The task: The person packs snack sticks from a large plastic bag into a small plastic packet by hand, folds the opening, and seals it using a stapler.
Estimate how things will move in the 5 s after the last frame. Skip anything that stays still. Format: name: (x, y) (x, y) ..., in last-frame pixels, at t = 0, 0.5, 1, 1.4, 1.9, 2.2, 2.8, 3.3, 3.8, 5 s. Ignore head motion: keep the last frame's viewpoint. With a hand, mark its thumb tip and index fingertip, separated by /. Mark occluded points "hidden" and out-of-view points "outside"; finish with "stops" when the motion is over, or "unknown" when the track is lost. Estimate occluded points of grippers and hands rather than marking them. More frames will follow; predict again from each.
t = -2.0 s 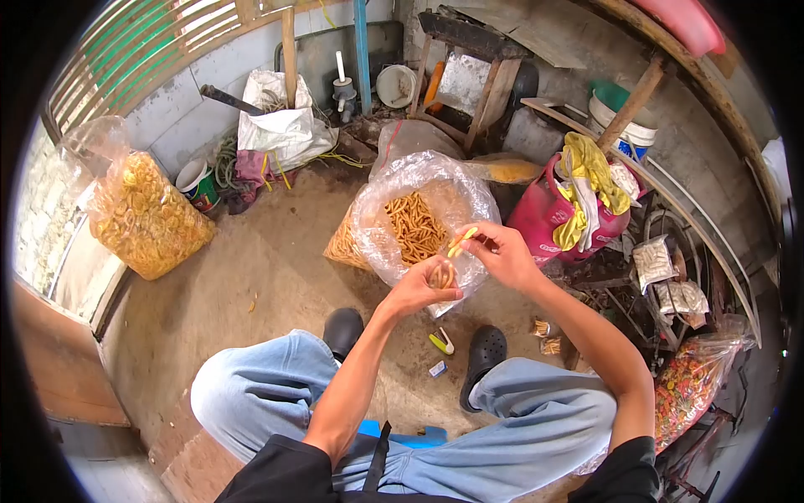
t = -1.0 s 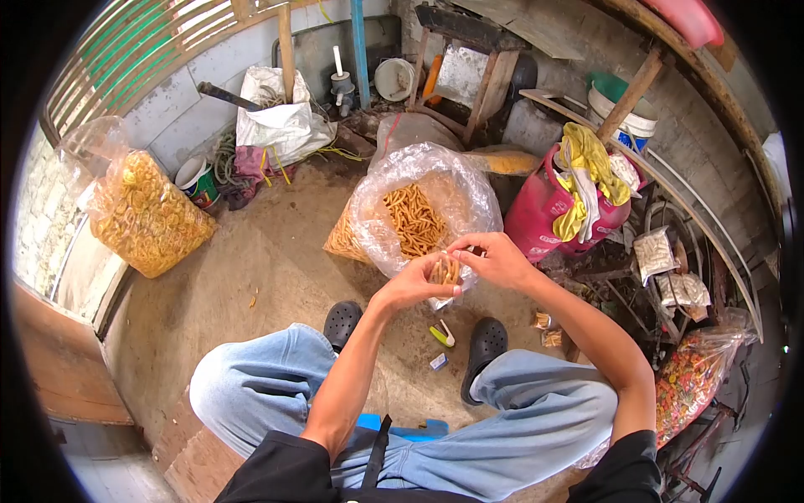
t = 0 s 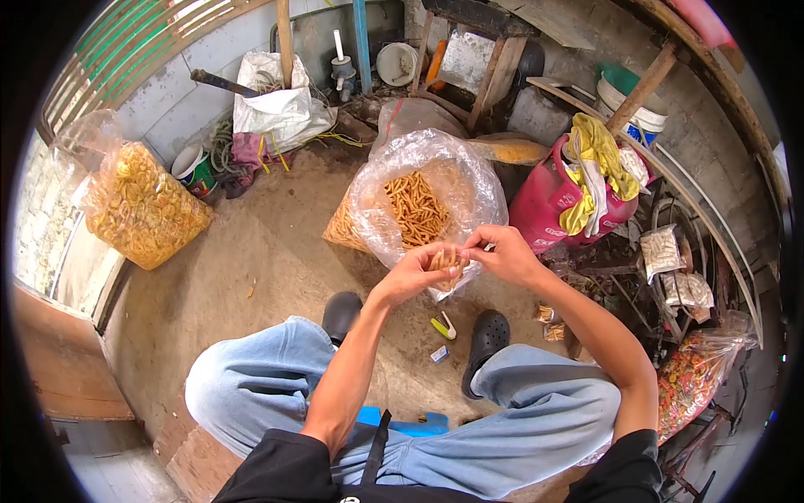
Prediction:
small clear snack packet: (446, 267) (445, 269) (453, 270) (452, 270) (447, 284) (432, 274) (433, 274) (439, 274) (432, 269) (452, 278)
golden snack stick: hidden hidden hidden hidden hidden hidden (436, 231) (438, 216) hidden (467, 247)
left hand: (458, 270)/(463, 254) (448, 242)/(455, 250) (460, 276)/(466, 256) (464, 287)/(466, 267) (458, 297)/(458, 282) (443, 284)/(444, 272) (445, 284)/(445, 271) (454, 285)/(452, 270) (445, 279)/(444, 267) (453, 302)/(469, 268)
right hand: (465, 254)/(471, 253) (458, 256)/(461, 254) (466, 251)/(465, 247) (462, 258)/(465, 252) (442, 232)/(440, 230) (427, 235)/(429, 233) (436, 230)/(436, 229) (437, 216)/(437, 221) (424, 236)/(432, 237) (478, 240)/(475, 237)

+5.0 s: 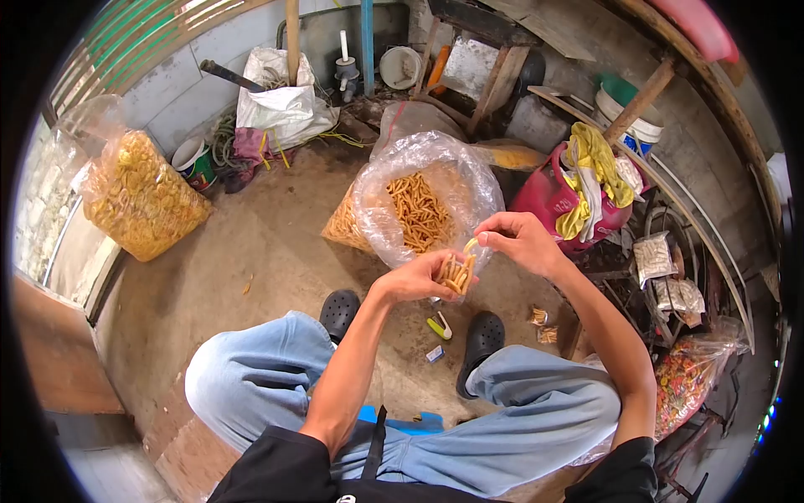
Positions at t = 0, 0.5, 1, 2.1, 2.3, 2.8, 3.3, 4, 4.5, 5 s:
small clear snack packet: (455, 274) (452, 267) (453, 263) (450, 262) (451, 256) (443, 259) (440, 258) (442, 273) stops
left hand: (455, 298)/(471, 266) (455, 286)/(466, 252) (461, 263)/(467, 256) (462, 258)/(463, 259) (465, 254)/(467, 244) (442, 238)/(454, 245) (449, 250)/(452, 239) (454, 287)/(456, 264) stops
right hand: (482, 238)/(479, 235) (470, 251)/(467, 238) (474, 254)/(470, 245) (466, 252)/(465, 248) (466, 243)/(464, 236) (460, 243)/(462, 231) (452, 234)/(450, 237) (433, 225)/(430, 222) (432, 228)/(428, 225) (438, 230)/(437, 229)

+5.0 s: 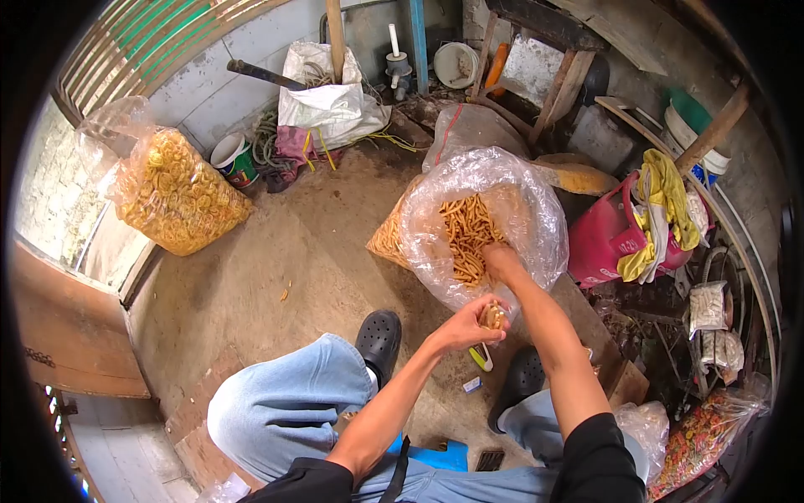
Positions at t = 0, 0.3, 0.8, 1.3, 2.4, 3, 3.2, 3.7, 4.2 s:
small clear snack packet: (494, 318) (492, 315) (492, 309) (509, 338) (507, 338) (511, 327) (511, 322) stops
golden snack stick: hidden hidden (515, 261) (534, 315) hidden hidden hidden hidden hidden
left hand: (504, 334)/(508, 309) (503, 331)/(506, 307) (500, 332)/(509, 294) (513, 341)/(528, 313) (513, 314)/(524, 314) (511, 302)/(528, 301) (509, 299)/(531, 294) (506, 290)/(529, 281) (520, 314)/(531, 294)
right hand: (492, 258)/(491, 256) (487, 246)/(485, 246) (521, 251)/(514, 236) (539, 318)/(534, 301) (537, 325)/(536, 317) (530, 320)/(536, 309) (534, 318)/(542, 309) (527, 320)/(529, 307) (536, 308)/(537, 296)

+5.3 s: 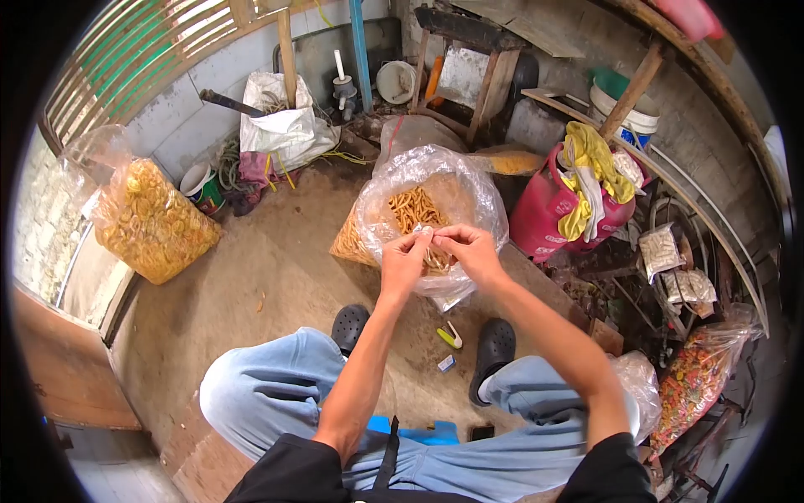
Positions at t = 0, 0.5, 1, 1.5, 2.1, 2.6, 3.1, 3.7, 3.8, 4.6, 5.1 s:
small clear snack packet: (435, 251) (434, 256) (436, 258) (430, 254) (436, 255) (440, 254) (447, 257) (446, 263) (446, 262) (443, 256) (446, 265)
right hand: (437, 240)/(434, 236) (445, 240)/(443, 236) (444, 238)/(442, 238) (442, 252)/(438, 237) (442, 238)/(440, 231) (446, 236)/(441, 235) (452, 232)/(448, 232) (447, 235)/(444, 236) (449, 234)/(444, 235) (448, 234)/(446, 223) (451, 242)/(450, 235)

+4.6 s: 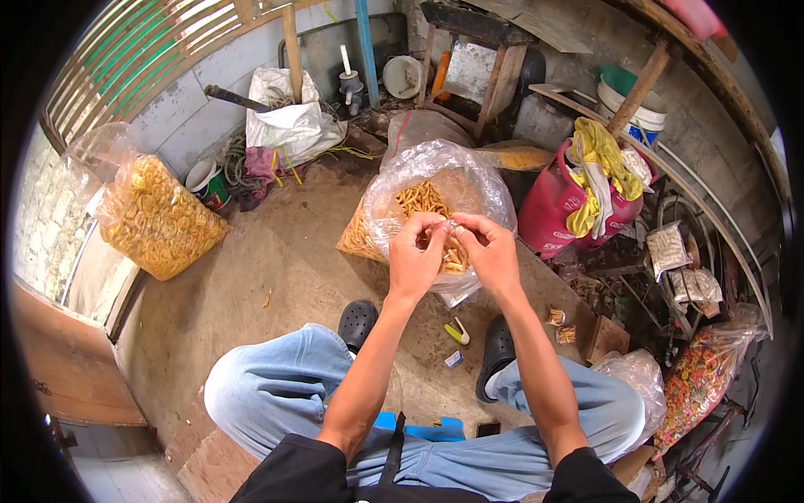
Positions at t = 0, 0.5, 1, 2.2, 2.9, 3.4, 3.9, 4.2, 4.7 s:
lime green and white stapler: (457, 332) (457, 332) (457, 332) (457, 332) (457, 332) (454, 322) (466, 317) (502, 280) (497, 267)
left hand: (443, 225)/(442, 223) (450, 234)/(452, 231) (457, 240)/(459, 240) (450, 232)/(451, 237) (443, 241)/(446, 248) (441, 241)/(443, 246) (442, 240)/(444, 243) (454, 243)/(455, 242) (468, 254)/(466, 249)
right hand: (458, 230)/(455, 218) (460, 237)/(460, 231) (467, 242)/(464, 233) (459, 231)/(458, 232) (466, 324)/(474, 316) (454, 338)/(456, 322) (462, 330)/(468, 320) (500, 291)/(504, 280) (503, 281)/(505, 241)

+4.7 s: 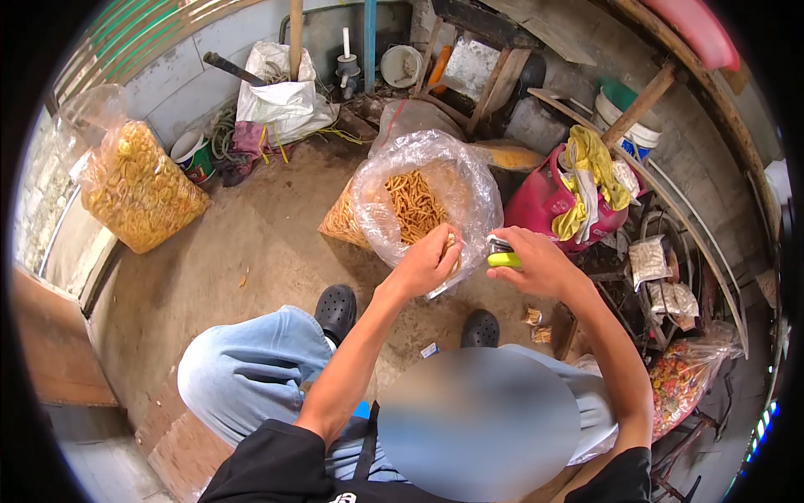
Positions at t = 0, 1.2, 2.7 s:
small clear snack packet: (452, 251) (476, 280) (458, 269)
lime green and white stapler: (504, 255) (522, 273) (532, 235)
left hand: (459, 244)/(457, 240) (480, 275)/(490, 249) (472, 266)/(476, 248)
right hand: (493, 274)/(497, 235) (490, 297)/(492, 267) (502, 255)/(508, 242)

